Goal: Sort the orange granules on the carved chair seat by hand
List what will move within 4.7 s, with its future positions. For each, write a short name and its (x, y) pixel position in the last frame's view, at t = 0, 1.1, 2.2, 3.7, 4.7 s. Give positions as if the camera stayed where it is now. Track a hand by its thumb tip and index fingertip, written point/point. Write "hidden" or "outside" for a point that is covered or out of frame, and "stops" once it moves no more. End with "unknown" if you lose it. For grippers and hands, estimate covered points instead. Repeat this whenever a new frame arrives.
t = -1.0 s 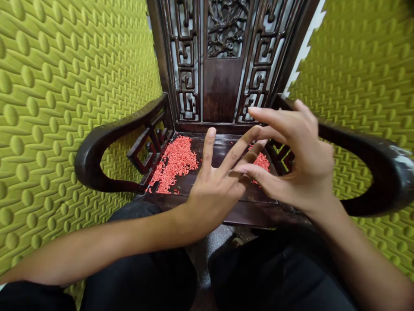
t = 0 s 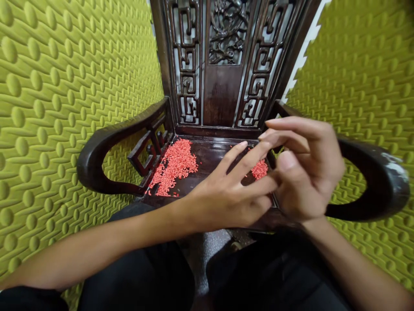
left hand: (259, 194)/(265, 185) (255, 202)/(246, 205) (244, 202)/(241, 197) (247, 195)/(247, 199) (201, 172)/(202, 170)
right hand: (272, 160)/(266, 125) (256, 190)/(247, 177) (248, 184)/(249, 182) (253, 179)/(248, 179) (223, 165)/(219, 163)

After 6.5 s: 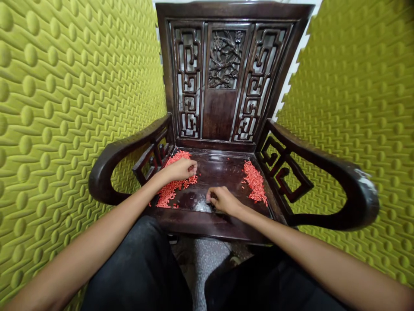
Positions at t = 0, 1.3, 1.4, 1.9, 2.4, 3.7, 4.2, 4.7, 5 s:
left hand: (192, 173)/(193, 175) (220, 177)/(211, 174) (220, 178)/(212, 175) (223, 181)/(214, 178) (217, 178)/(211, 173) (221, 181)/(221, 181) (221, 184)/(217, 179) (223, 187)/(218, 181) (221, 180)/(218, 179)
right hand: (212, 200)/(207, 203) (213, 194)/(213, 196) (212, 195)/(213, 196) (212, 197)/(212, 199) (210, 189)/(214, 190) (223, 178)/(223, 180) stops

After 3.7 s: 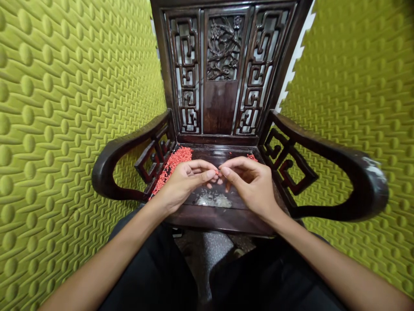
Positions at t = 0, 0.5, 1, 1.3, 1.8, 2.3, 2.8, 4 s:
left hand: (219, 173)/(219, 174) (219, 177)/(215, 172) (221, 179)/(216, 174) (218, 173)/(217, 172) (219, 176)/(217, 174) (221, 177)/(217, 177) (225, 181)/(220, 180) (220, 175)/(219, 174)
right hand: (220, 170)/(220, 172) (221, 171)/(220, 173) (221, 172)/(219, 174) (220, 172)/(218, 173) (219, 174)/(220, 175) (218, 178)/(220, 179) (224, 176)/(224, 183) (219, 176)/(221, 174)

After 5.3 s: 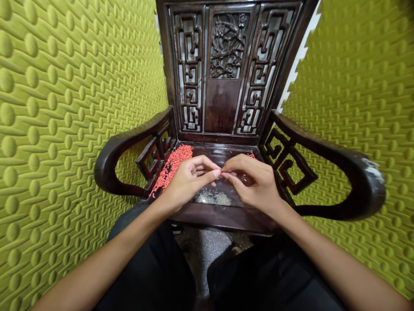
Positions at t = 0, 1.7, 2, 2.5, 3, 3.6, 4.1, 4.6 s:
right hand: (225, 174)/(223, 175) (189, 220)/(175, 198) (232, 166)/(222, 158) (227, 173)/(226, 174) (232, 173)/(228, 177) (235, 172)/(228, 179) (228, 172)/(226, 173) (225, 173)/(224, 176)

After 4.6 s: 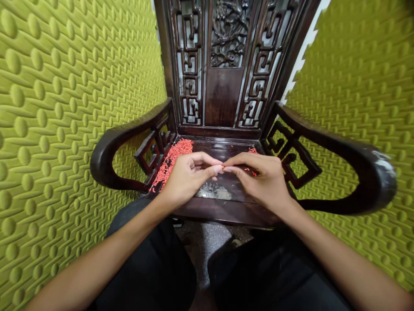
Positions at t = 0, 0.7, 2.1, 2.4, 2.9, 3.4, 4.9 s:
small orange plastic piece: hidden hidden (242, 164) (231, 164) (224, 159) (221, 156) (221, 153)
left hand: (229, 169)/(223, 168) (193, 168)/(194, 166) (251, 165)/(240, 164) (236, 167)/(231, 162) (228, 163)/(224, 159) (224, 158)/(219, 155) (223, 156)/(219, 151)
right hand: (226, 167)/(225, 170) (254, 167)/(251, 165) (219, 189)/(218, 188) (223, 186)/(218, 187) (219, 187)/(215, 187) (217, 180)/(215, 183) (224, 161)/(224, 161)

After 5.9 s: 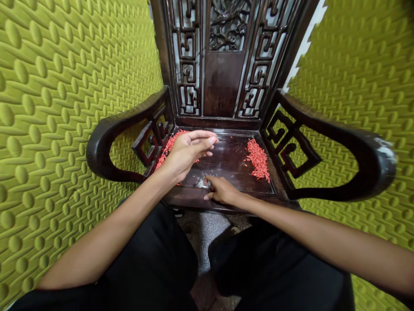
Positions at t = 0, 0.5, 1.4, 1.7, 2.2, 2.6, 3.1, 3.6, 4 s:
small orange plastic piece: (217, 139) (219, 141) (219, 142) (222, 144) (226, 146) stops
left hand: (220, 140)/(216, 137) (223, 142)/(218, 139) (221, 141)/(218, 139) (224, 143)/(221, 142) (228, 148)/(224, 143) (228, 148)/(224, 141) (229, 149)/(224, 143) stops
right hand: (205, 199)/(204, 187) (208, 187)/(209, 190) (226, 145)/(226, 145) (228, 144)/(227, 145) (231, 145)/(227, 144) (230, 149)/(224, 136) (227, 150)/(223, 139) (229, 147)/(229, 147) (231, 148)/(229, 151)

